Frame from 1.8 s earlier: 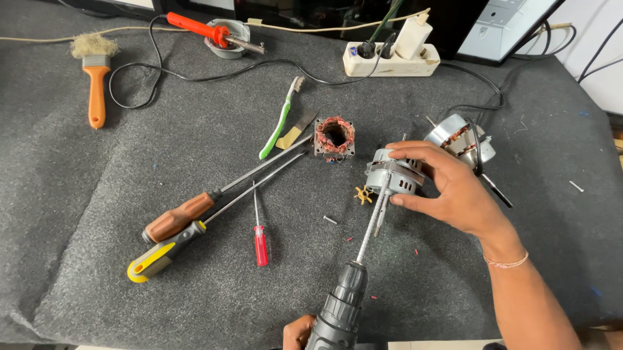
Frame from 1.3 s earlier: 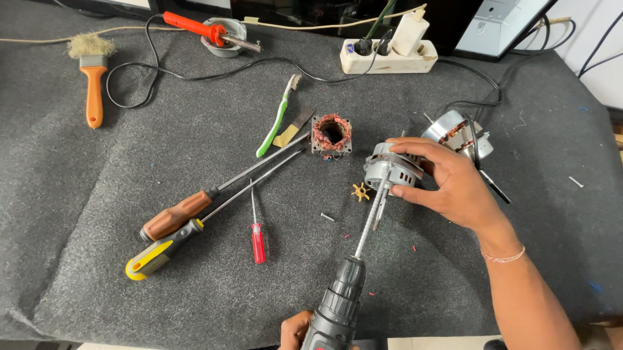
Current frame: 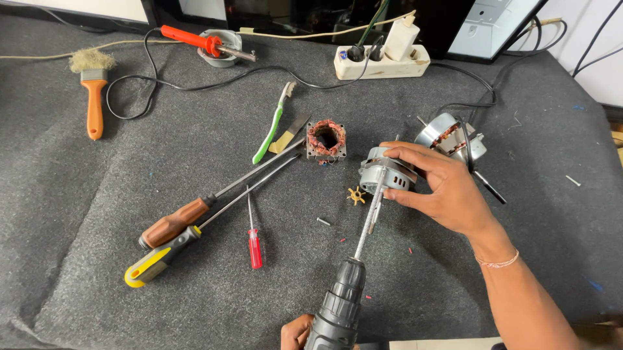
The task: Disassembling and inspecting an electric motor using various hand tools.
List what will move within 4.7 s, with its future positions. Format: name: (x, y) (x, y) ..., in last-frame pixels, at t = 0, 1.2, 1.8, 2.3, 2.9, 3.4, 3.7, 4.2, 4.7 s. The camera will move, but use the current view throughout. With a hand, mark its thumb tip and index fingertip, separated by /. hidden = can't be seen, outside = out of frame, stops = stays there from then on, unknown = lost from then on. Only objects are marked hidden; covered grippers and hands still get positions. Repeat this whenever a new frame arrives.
left hand: (358, 340)/(316, 320) (314, 332)/(322, 320) (317, 338)/(316, 344) (320, 332)/(318, 335) (325, 335)/(321, 334) (320, 329)/(318, 331) (320, 331)/(319, 331) (318, 330)/(321, 337) (320, 328)/(322, 338)

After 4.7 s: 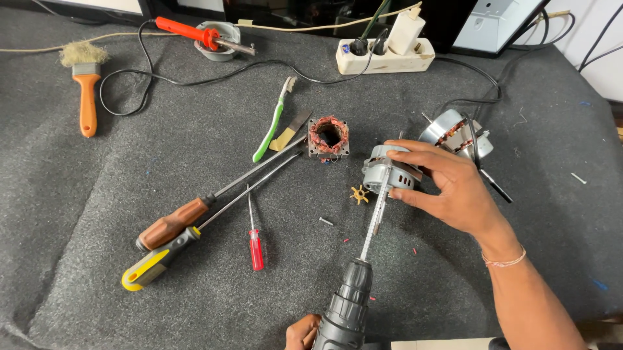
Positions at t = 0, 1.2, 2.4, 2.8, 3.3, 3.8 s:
black cordless drill with long bit: (345, 318) (341, 314) (339, 311) (335, 308) (333, 306) (319, 295)
silver motor with vented housing: (391, 172) (394, 170) (396, 171) (397, 171) (403, 170) (410, 168)
left hand: (322, 327)/(323, 336) (327, 335)/(332, 328) (329, 334)/(333, 322) (320, 320)/(325, 328) (350, 321)/(313, 307) (335, 330)/(323, 292)
right hand: (395, 200)/(390, 156) (396, 196)/(392, 150) (397, 196)/(394, 147) (392, 200)/(393, 150) (401, 196)/(399, 145) (406, 192)/(408, 140)

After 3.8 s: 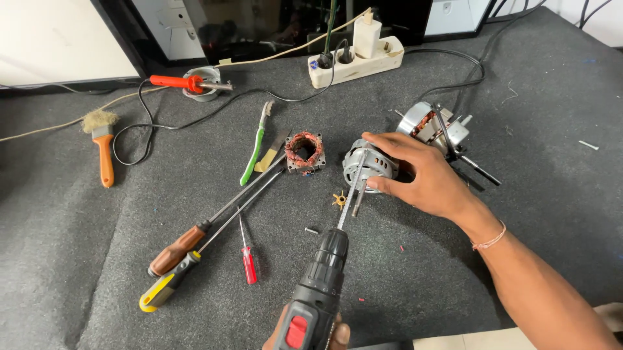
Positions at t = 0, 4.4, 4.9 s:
right hand: (370, 189)/(364, 139) (369, 192)/(365, 155) (368, 189)/(363, 152)

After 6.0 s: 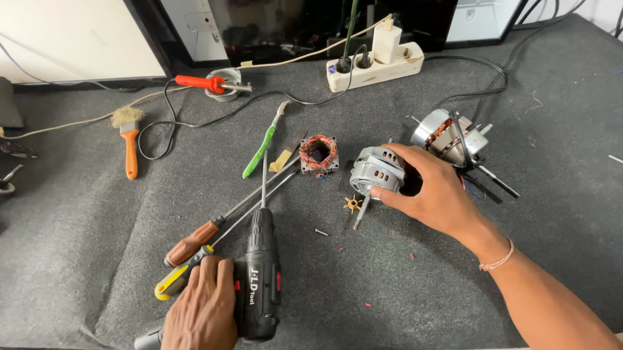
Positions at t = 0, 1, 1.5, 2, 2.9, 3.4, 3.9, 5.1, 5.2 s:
silver motor with vented housing: (378, 172) (378, 177) (378, 164) (400, 156) (408, 160) (397, 166) (415, 188) (417, 181) (417, 181)
small silver screw: (321, 232) hidden hidden hidden hidden (336, 206) hidden hidden hidden
left hand: (225, 296)/(230, 268) (360, 198)/(359, 174) (330, 226)/(325, 208) (321, 234)/(314, 225) (322, 222)/(316, 219) (331, 209)/(323, 210) (331, 208)/(321, 206) (342, 220)/(345, 219) (345, 224)/(346, 221)
right hand: (378, 194)/(386, 147) (384, 210)/(376, 157) (390, 185)/(388, 136) (440, 145)/(404, 124) (448, 127)/(388, 144) (422, 166)/(401, 142) (445, 205)/(403, 170) (354, 222)/(342, 215) (354, 222)/(343, 218)

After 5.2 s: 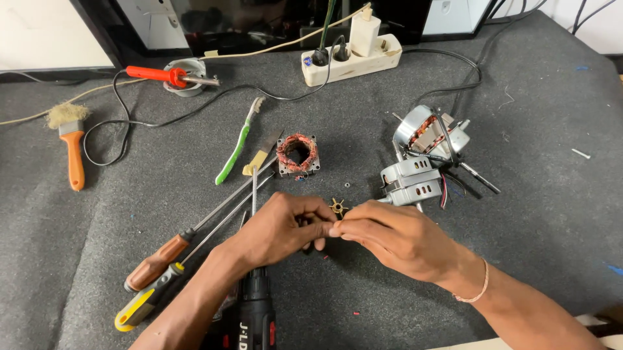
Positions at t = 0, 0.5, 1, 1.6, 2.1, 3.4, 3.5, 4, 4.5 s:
silver motor with vented housing: (411, 180) (411, 180) (411, 180) (411, 180) (411, 180) (393, 183) (378, 182) (376, 195) (381, 183)
small silver screw: hidden (322, 261) hidden hidden hidden (334, 179) (327, 173) (310, 157) (332, 161)
left hand: (336, 233)/(336, 229) (315, 200)/(313, 212) (297, 229)/(294, 233) outside/(223, 308) (245, 317)/(221, 258) (326, 190)/(330, 183) (320, 183)/(324, 176) (306, 167)/(309, 162) (327, 171)/(330, 164)
right hand: (347, 232)/(336, 230) (332, 270)/(303, 279) outside outside (388, 182)/(385, 178) (383, 207)/(378, 164) (368, 208)/(370, 161) (359, 198)/(367, 161) (368, 206)/(362, 155)

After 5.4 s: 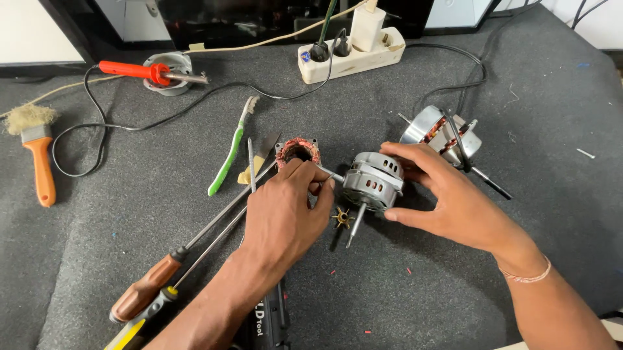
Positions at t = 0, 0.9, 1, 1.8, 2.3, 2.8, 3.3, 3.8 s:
silver motor with vented housing: (374, 181) (423, 169) (414, 184) (435, 183) (396, 169) (378, 170) (378, 179) (376, 179)
small silver screw: hidden (262, 122) (251, 117) (352, 186) (345, 186) (347, 191) (366, 203) (369, 209)
left hand: (325, 185)/(322, 186) (267, 134)/(266, 133) (258, 128)/(257, 127) (347, 197)/(351, 189) (341, 194)/(347, 184) (341, 202)/(344, 196) (360, 216)/(360, 211) (371, 225)/(360, 224)
right hand: (391, 220)/(380, 153) (407, 188)/(443, 131) (396, 196)/(422, 142) (427, 211)/(420, 157) (389, 187)/(415, 149) (367, 186)/(400, 156) (386, 219)/(381, 157) (395, 209)/(382, 168)

